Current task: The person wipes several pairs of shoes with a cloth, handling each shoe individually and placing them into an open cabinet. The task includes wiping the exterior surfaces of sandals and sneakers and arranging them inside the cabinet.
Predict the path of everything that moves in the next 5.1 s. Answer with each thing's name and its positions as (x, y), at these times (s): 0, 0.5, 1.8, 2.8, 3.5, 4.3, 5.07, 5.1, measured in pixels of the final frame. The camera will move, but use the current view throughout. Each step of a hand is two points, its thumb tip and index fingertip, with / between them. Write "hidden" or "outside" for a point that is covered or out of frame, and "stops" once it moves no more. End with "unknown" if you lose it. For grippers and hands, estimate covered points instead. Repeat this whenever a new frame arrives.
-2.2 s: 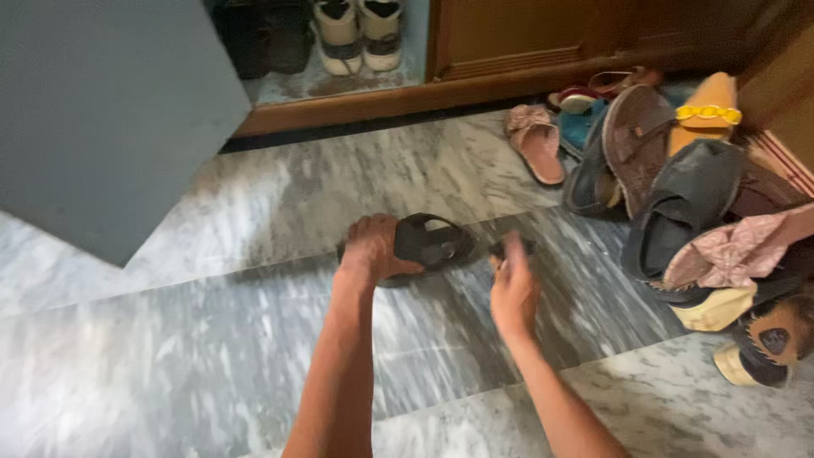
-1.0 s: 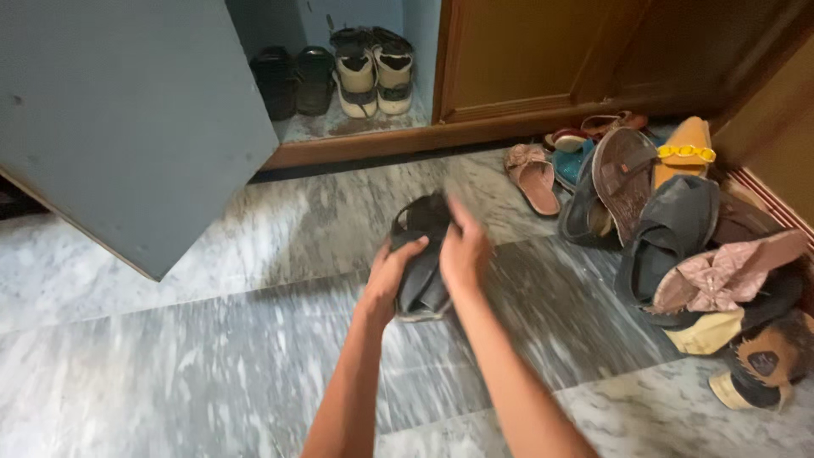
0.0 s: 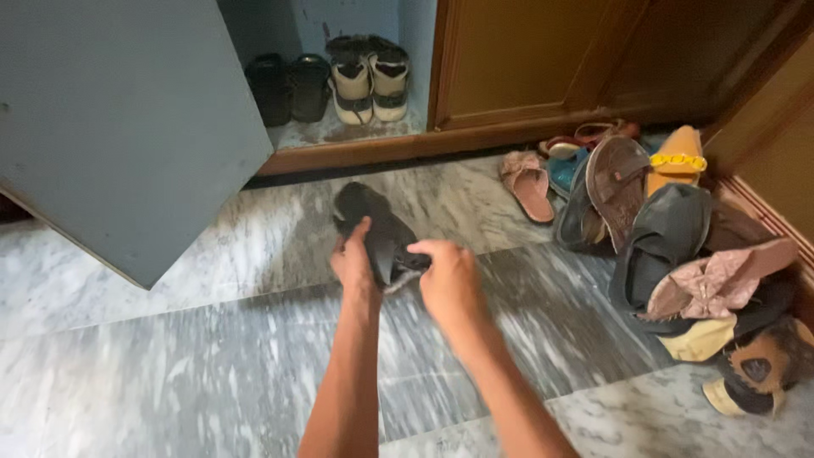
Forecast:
black cross-strap sandal: (378, 234) (372, 225) (379, 189) (378, 178) (359, 184) (354, 183) (359, 206) (365, 208)
dark wiping cloth: (412, 261) (417, 263) (445, 222) (374, 222) (401, 252) (447, 251) (436, 207) (414, 205)
left hand: (362, 216)/(360, 217) (357, 207)/(351, 209) (344, 196)/(380, 175) (377, 192)/(373, 173) (341, 185)/(332, 180) (332, 188)/(352, 183) (332, 193)/(360, 186) (339, 192)/(367, 186)
right hand: (431, 260)/(415, 241) (424, 272)/(417, 252) (442, 231)/(430, 198) (393, 238)/(371, 216) (424, 263)/(394, 246) (456, 264)/(431, 243) (418, 224)/(412, 199) (405, 221)/(400, 196)

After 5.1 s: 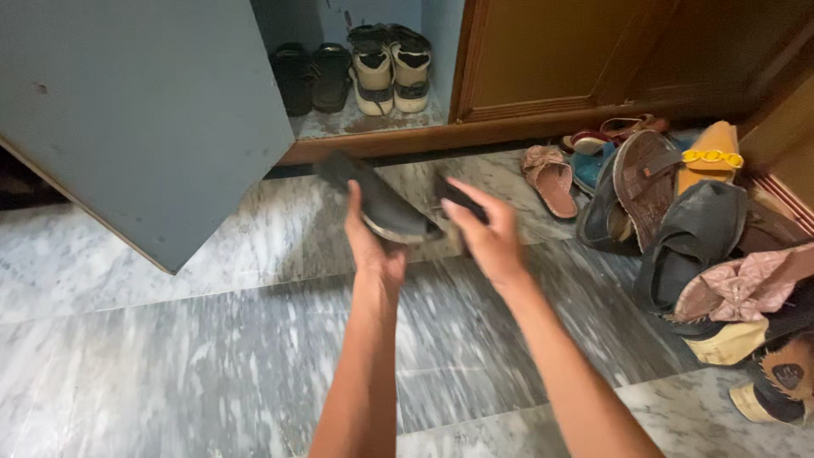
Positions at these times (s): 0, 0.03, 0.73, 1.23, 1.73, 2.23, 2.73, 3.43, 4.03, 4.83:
black cross-strap sandal: (379, 201) (384, 204) (403, 208) (425, 225) (428, 227) (440, 211) (413, 189) (370, 89) (322, 61) (295, 73)
dark wiping cloth: (458, 204) (435, 201) (442, 222) (454, 223) (449, 166) (464, 179) (447, 236) (403, 149) (352, 106) (326, 105)
left hand: (353, 187)/(380, 181) (360, 187)/(387, 181) (377, 198)/(419, 199) (415, 208)/(422, 199) (459, 230)/(419, 197) (453, 252)/(408, 197) (410, 206)/(370, 164) (343, 122)/(367, 129) (310, 81)/(322, 85) (315, 114)/(299, 87)
right hand: (438, 220)/(433, 195) (426, 217)/(422, 192) (435, 228)/(444, 212) (452, 214)/(440, 219) (449, 200)/(447, 165) (461, 181)/(450, 149) (449, 167)/(441, 222) (375, 134)/(386, 121) (338, 90)/(346, 96) (319, 115)/(319, 100)

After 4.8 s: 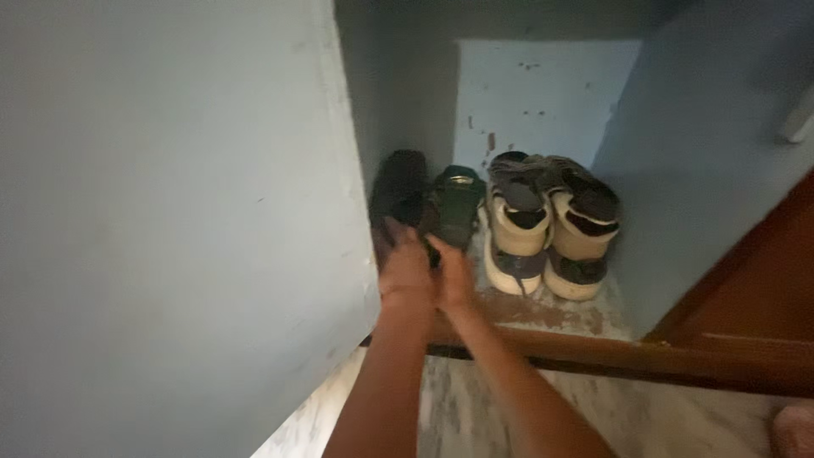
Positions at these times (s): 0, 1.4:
black cross-strap sandal: (399, 204) (411, 191)
dark wiping cloth: (432, 254) (455, 288)
left hand: (413, 262)/(400, 222) (440, 261)/(421, 223)
right hand: (419, 269)/(423, 244) (459, 254)/(461, 269)

